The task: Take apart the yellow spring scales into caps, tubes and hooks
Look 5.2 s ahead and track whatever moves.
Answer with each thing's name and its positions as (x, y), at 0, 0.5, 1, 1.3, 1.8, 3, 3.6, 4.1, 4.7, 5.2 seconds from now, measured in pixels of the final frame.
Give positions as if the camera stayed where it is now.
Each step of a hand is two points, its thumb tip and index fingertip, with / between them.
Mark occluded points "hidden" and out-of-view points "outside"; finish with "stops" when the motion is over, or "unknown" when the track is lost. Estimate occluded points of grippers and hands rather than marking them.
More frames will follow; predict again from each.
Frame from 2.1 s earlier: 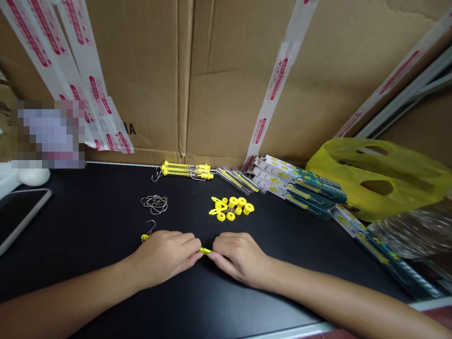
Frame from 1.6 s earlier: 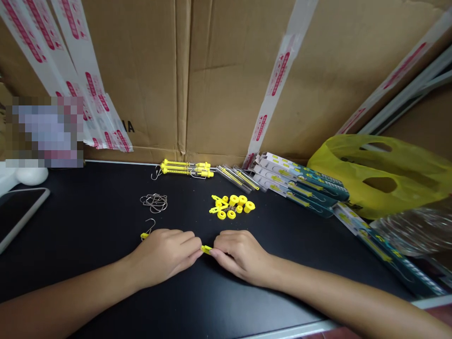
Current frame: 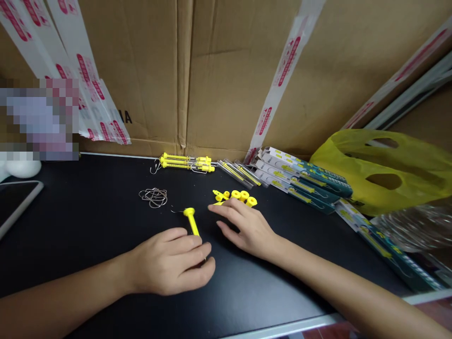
yellow scale rod with spring: (195, 229) (210, 248) (203, 234) (202, 223) (205, 236) (206, 236) (198, 225) (200, 223) (210, 244) (210, 241)
metal hook: (176, 210) (192, 216) (208, 222) (219, 226) (212, 230) (209, 245) (203, 225) (206, 225) (212, 254) (215, 251)
yellow end cap: (189, 212) (222, 226) (214, 232) (189, 229) hidden hidden hidden hidden hidden hidden
left hand: (203, 264)/(209, 265) (197, 291)/(203, 293) (193, 236)/(204, 232) (192, 236)/(204, 211) (193, 236)/(202, 235) (213, 256)/(207, 240) (211, 245)/(192, 234) (210, 244)/(195, 232) (216, 269)/(203, 247) (219, 263)/(200, 245)
right hand: (220, 222)/(210, 210) (220, 234)/(209, 227) (219, 243)/(213, 223) (224, 241)/(218, 222) (217, 253)/(210, 235) (213, 223)/(216, 242) (216, 221)/(210, 236) outside (213, 233)/(218, 251) (209, 224)/(222, 242)

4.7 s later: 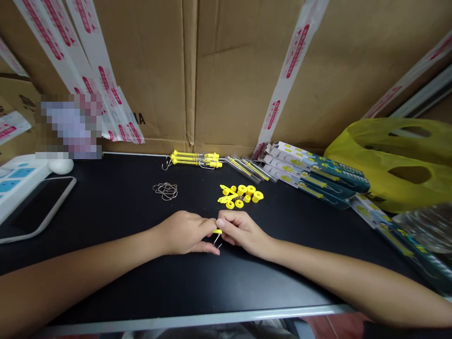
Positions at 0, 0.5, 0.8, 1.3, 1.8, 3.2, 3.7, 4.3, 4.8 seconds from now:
metal hook: (218, 240) (220, 238) (220, 240) (220, 241) (221, 240) (228, 235) stops
left hand: (220, 253)/(210, 235) (224, 248)/(207, 233) (223, 250)/(205, 231) (222, 248)/(203, 232) (223, 248)/(202, 233) (218, 229)/(204, 230) stops
right hand: (217, 221)/(223, 238) (215, 214)/(227, 231) (213, 217)/(227, 233) (213, 217)/(227, 233) (213, 217)/(226, 232) (215, 213)/(226, 229) (216, 213)/(227, 232) stops

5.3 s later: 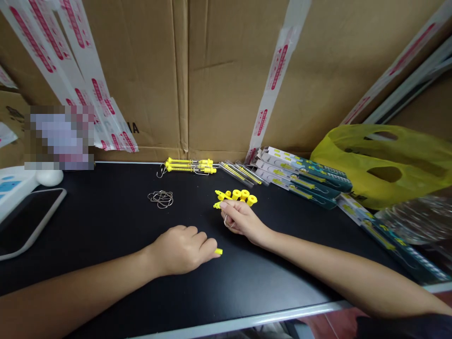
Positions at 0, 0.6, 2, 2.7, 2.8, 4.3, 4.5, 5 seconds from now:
yellow scale rod with spring: (217, 251) (220, 247) (208, 229) (205, 206) (205, 207) (197, 210) (199, 210) (201, 207)
metal hook: (227, 221) (191, 211) (156, 211) stops
left hand: (218, 249)/(201, 249) (209, 244)/(206, 247) (209, 233)/(216, 211) (199, 212)/(198, 198) (202, 209)/(200, 202) (193, 196)/(192, 199) (196, 198)/(194, 200) (202, 207)/(201, 200)
right hand: (220, 203)/(231, 219) (178, 204)/(188, 203) (219, 234)/(217, 226) (225, 207)/(222, 209) (224, 208)/(222, 210) (212, 206)/(211, 199) (213, 204)/(211, 197) (210, 219)/(215, 221)

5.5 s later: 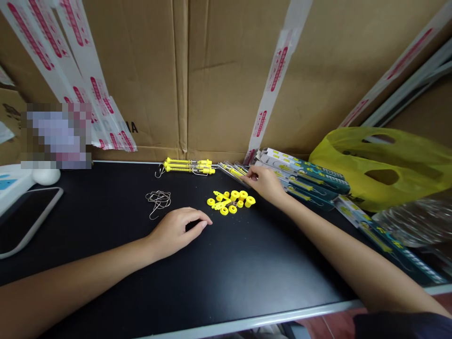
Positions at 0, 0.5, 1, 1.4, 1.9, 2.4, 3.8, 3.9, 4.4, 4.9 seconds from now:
yellow spring scale: (189, 169) (189, 169) (189, 169) (185, 170) (177, 164) (169, 237) (181, 242) stops
yellow adjusting nut: (212, 170) (212, 170) hidden hidden hidden hidden (221, 233) stops
left hand: (206, 223)/(213, 224) (207, 225)/(212, 230) (206, 226)/(212, 232) (206, 228)/(212, 233) (206, 228)/(213, 232) (213, 267)/(232, 274) (209, 241)/(215, 226) stops
right hand: (242, 176)/(249, 180) (237, 182)/(244, 183) (208, 176)/(207, 168) (207, 175)/(205, 168) (204, 165)/(201, 168) (223, 236)/(212, 233) (220, 237)/(223, 240) (220, 238)/(224, 240) (222, 240)/(222, 236) (221, 241)/(223, 236)

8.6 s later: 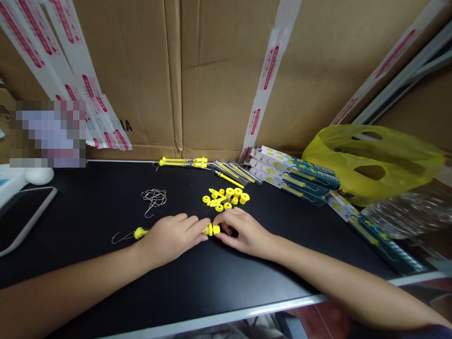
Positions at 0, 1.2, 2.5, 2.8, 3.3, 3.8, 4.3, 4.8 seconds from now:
yellow adjusting nut: (216, 230) (216, 229) (217, 229) (217, 229) (218, 229) (220, 230) (233, 209) (241, 210)
right hand: (217, 236)/(215, 227) (215, 236)/(216, 229) (217, 236)/(215, 227) (215, 233)/(215, 226) (214, 239)/(215, 224) (218, 235)/(218, 230) (230, 211)/(233, 216) (241, 213)/(246, 206)

